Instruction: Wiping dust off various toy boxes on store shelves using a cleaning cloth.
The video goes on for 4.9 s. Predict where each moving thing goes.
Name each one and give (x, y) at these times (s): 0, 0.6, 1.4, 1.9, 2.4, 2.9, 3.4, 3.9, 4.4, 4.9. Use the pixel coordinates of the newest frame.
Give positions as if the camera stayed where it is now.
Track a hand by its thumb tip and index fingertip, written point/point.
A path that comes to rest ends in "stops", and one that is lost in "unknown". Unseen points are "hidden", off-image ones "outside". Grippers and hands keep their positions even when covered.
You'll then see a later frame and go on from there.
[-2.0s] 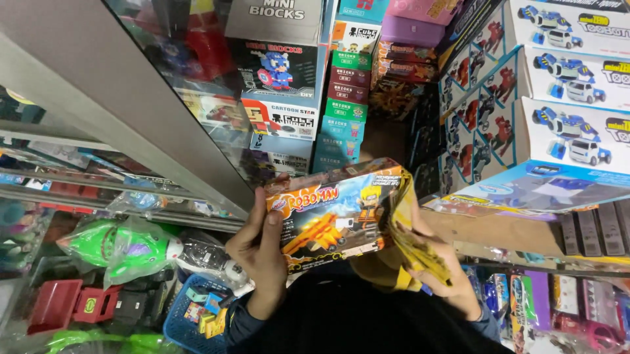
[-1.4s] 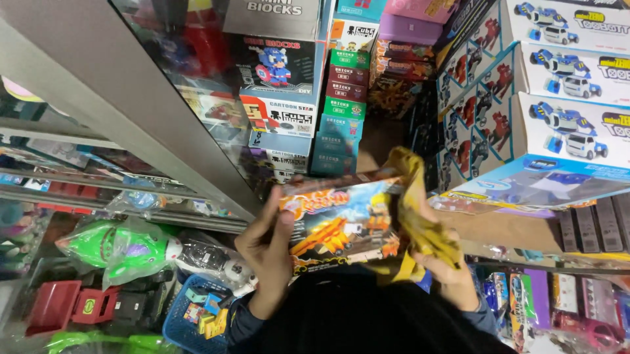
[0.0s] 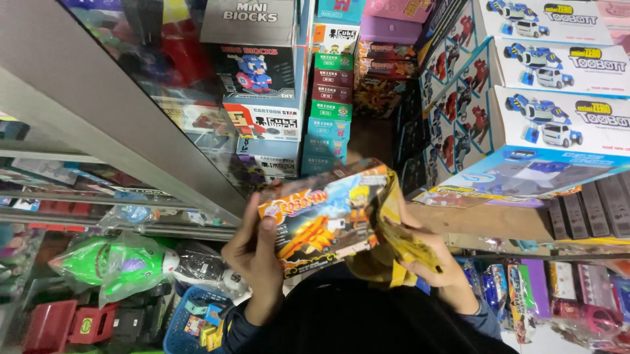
orange Roboman toy box: (323, 218) (332, 231) (354, 221) (343, 220) (319, 203) (335, 214) (362, 224) (324, 208) (343, 218) (360, 224)
yellow checked cleaning cloth: (396, 236) (410, 220) (420, 191) (402, 211) (382, 240) (399, 223) (422, 193) (384, 236) (402, 209) (421, 200)
left hand: (270, 219)/(254, 198) (277, 224)/(269, 206) (343, 259)/(304, 191) (331, 253)/(285, 189) (326, 245)/(276, 195) (338, 258)/(301, 204) (346, 270)/(311, 214) (316, 249)/(273, 202) (333, 260)/(305, 202) (340, 267)/(314, 211)
right hand: (409, 254)/(407, 224) (404, 257)/(401, 215) (409, 231)/(393, 213) (401, 253)/(396, 221) (383, 275)/(373, 239) (399, 260)/(388, 195) (397, 261)/(376, 223) (396, 272)/(375, 232) (395, 254)/(385, 207) (387, 259)/(385, 215)

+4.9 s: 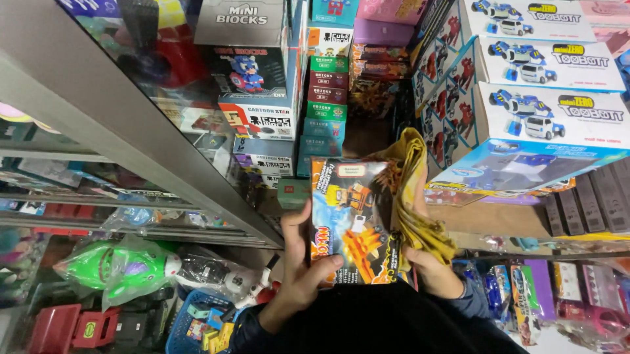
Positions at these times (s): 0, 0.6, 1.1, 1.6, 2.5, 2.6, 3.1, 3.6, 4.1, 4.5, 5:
orange Roboman toy box: (355, 220) (350, 224) (346, 224) (339, 222) (347, 218) (326, 212) (347, 223) (350, 224) (315, 192) (313, 225) (312, 214)
yellow checked cleaning cloth: (415, 197) (415, 207) (415, 208) (411, 216) (413, 214) (389, 243) (409, 194) (411, 201) (406, 199) (384, 201) (386, 206)
left hand: (336, 262)/(311, 207) (332, 264)/(305, 210) (327, 266)/(300, 212) (318, 264)/(286, 213) (328, 261)/(302, 206) (315, 256)/(282, 203) (330, 267)/(306, 212) (324, 263)/(299, 207) (335, 247)/(297, 209) (280, 244)/(232, 182) (289, 244)/(248, 197)
right hand: (383, 255)/(381, 212) (391, 261)/(411, 181) (406, 258)/(407, 224) (389, 263)/(391, 216) (392, 261)/(403, 204) (385, 258)/(392, 211) (402, 251)/(403, 214) (404, 251)/(413, 168) (388, 227)/(401, 204) (371, 212)/(383, 162) (385, 224)/(381, 212)

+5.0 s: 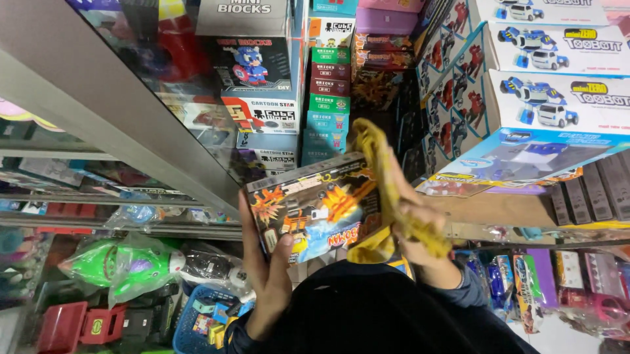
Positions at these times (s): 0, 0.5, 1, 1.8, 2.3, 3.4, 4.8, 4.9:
orange Roboman toy box: (315, 208) (320, 212) (319, 211) (311, 204) (329, 213) (330, 216) (311, 214) (327, 220)
yellow checked cleaning cloth: (390, 199) (404, 199) (402, 222) (391, 234) (415, 207) (416, 200) (405, 235) (424, 205)
left hand: (292, 239)/(249, 193) (293, 241)/(249, 195) (283, 239)/(239, 196) (287, 236)/(246, 191) (299, 238)/(261, 192) (292, 241)/(255, 198) (276, 248)/(230, 209) (290, 249)/(250, 207)
right hand: (389, 217)/(386, 205) (398, 222)/(395, 174) (407, 246)/(396, 206) (405, 260)/(399, 228) (408, 242)/(410, 223) (409, 233)/(404, 198) (416, 264)/(409, 234) (424, 244)/(428, 228)

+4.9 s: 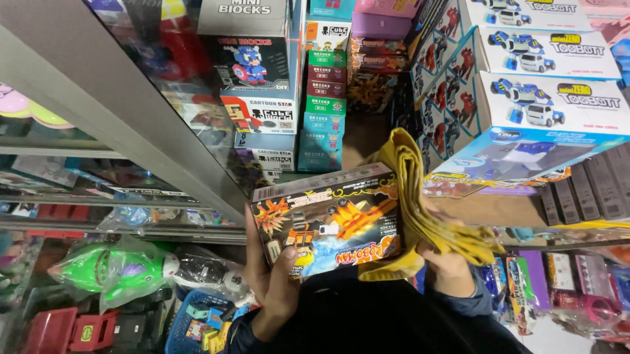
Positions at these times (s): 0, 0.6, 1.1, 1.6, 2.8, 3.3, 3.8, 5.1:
orange Roboman toy box: (327, 221) (326, 220) (302, 210) (316, 216) (341, 244) (317, 220) (314, 217) (339, 232)
yellow checked cleaning cloth: (421, 208) (414, 215) (393, 243) (403, 217) (395, 171) (382, 197) (377, 228) (408, 190)
left hand: (290, 250)/(251, 207) (286, 247)/(241, 209) (275, 247)/(227, 209) (288, 247)/(250, 204) (307, 263)/(289, 218) (304, 254)/(271, 203) (287, 252)/(244, 207) (314, 264)/(283, 211)
right hand: (422, 247)/(425, 231) (421, 251)/(430, 220) (405, 266)/(398, 220) (406, 244)/(405, 209) (402, 207)/(406, 177) (378, 240)/(373, 188) (383, 260)/(373, 233) (401, 236)/(403, 205)

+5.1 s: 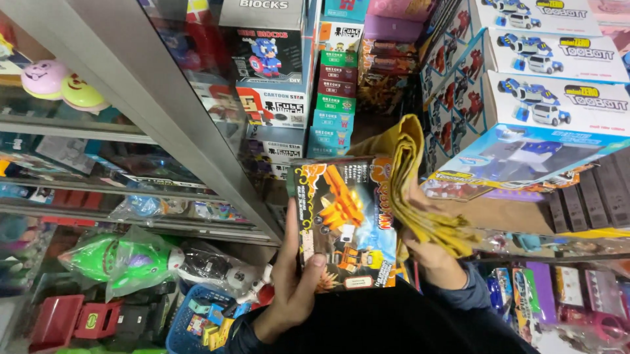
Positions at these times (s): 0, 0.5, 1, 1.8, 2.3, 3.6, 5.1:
orange Roboman toy box: (345, 223) (328, 218) (299, 195) (333, 222) (339, 223) (296, 194) (286, 211)
yellow checked cleaning cloth: (413, 189) (393, 228) (379, 253) (401, 207) (406, 199) (375, 250) (373, 227)
left hand: (319, 253)/(291, 201) (296, 248)/(257, 199) (281, 240)/(235, 201) (316, 255)/(288, 202) (304, 254)/(273, 205) (299, 231)/(259, 185) (264, 238)/(205, 200)
right hand: (405, 234)/(408, 204) (391, 248)/(383, 236) (379, 276)/(370, 257) (394, 225)/(390, 206) (399, 242)/(393, 216) (391, 228)/(389, 202) (392, 254)/(381, 228)

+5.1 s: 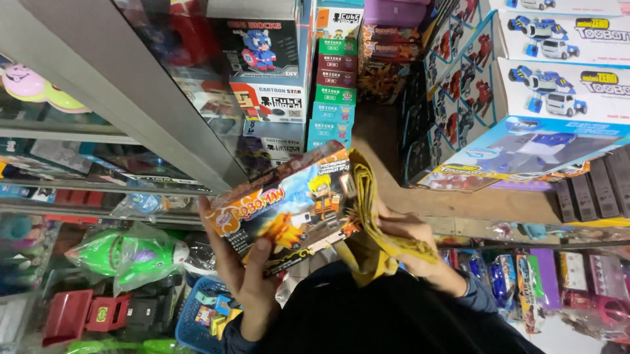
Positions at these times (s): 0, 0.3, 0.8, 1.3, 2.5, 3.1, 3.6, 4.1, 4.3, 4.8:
orange Roboman toy box: (283, 208) (279, 206) (304, 211) (333, 227) (264, 211) (283, 208) (293, 225) (281, 222) (275, 186) hidden
yellow checked cleaning cloth: (374, 221) (374, 235) (390, 215) (413, 182) (336, 209) (437, 170) (343, 202) (337, 197) (329, 218) (316, 205)
left hand: (262, 238)/(199, 200) (262, 235)/(207, 194) (284, 238)/(232, 192) (294, 241)/(246, 189) (261, 246)/(252, 180) (225, 239)/(205, 198) (250, 232)/(236, 192) (268, 224)/(251, 187) (271, 224)/(257, 184) (274, 229)/(271, 190)
right hand: (393, 248)/(382, 222) (382, 249)/(375, 235) (391, 237)/(385, 218) (413, 230)/(405, 217) (344, 238)/(292, 227) (422, 221)/(404, 192) (367, 231)/(348, 204) (351, 246)/(322, 199) (346, 258)/(311, 216) (318, 252)/(281, 217)

